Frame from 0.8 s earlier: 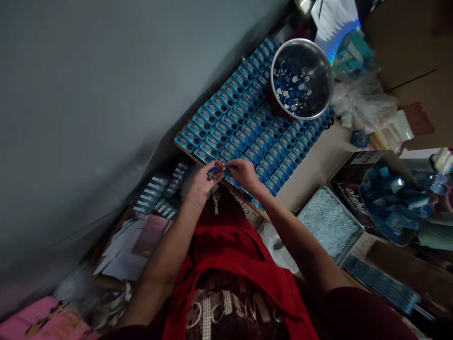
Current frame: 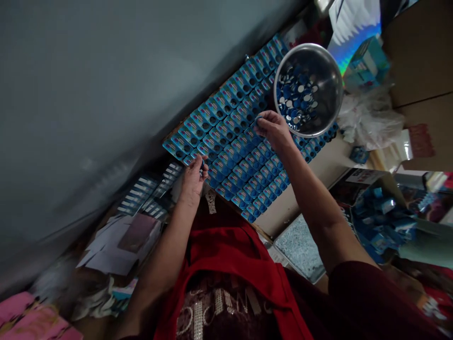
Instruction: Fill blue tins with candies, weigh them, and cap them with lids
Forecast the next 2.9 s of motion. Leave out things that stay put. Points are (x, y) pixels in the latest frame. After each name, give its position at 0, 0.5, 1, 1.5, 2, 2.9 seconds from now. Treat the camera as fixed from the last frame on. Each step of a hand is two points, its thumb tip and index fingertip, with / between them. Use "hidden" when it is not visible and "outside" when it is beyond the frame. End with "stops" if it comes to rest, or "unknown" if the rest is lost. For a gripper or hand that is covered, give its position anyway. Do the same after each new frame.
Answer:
handful of small blue round lids: (202, 170) (208, 155) (218, 140) (223, 149) (221, 147) (210, 150)
small blue round lid: hidden hidden (230, 135) (239, 127) (236, 129) hidden
left hand: (201, 151)/(204, 158) (217, 153)/(211, 153) (231, 139)/(226, 138) (219, 134)/(227, 134) (223, 151)/(224, 136) (201, 133)/(212, 130)
right hand: (256, 118)/(258, 117) (242, 121)/(246, 121) (228, 132)/(232, 131) (240, 128)/(237, 128) (234, 132)/(231, 130) (235, 134)/(232, 127)

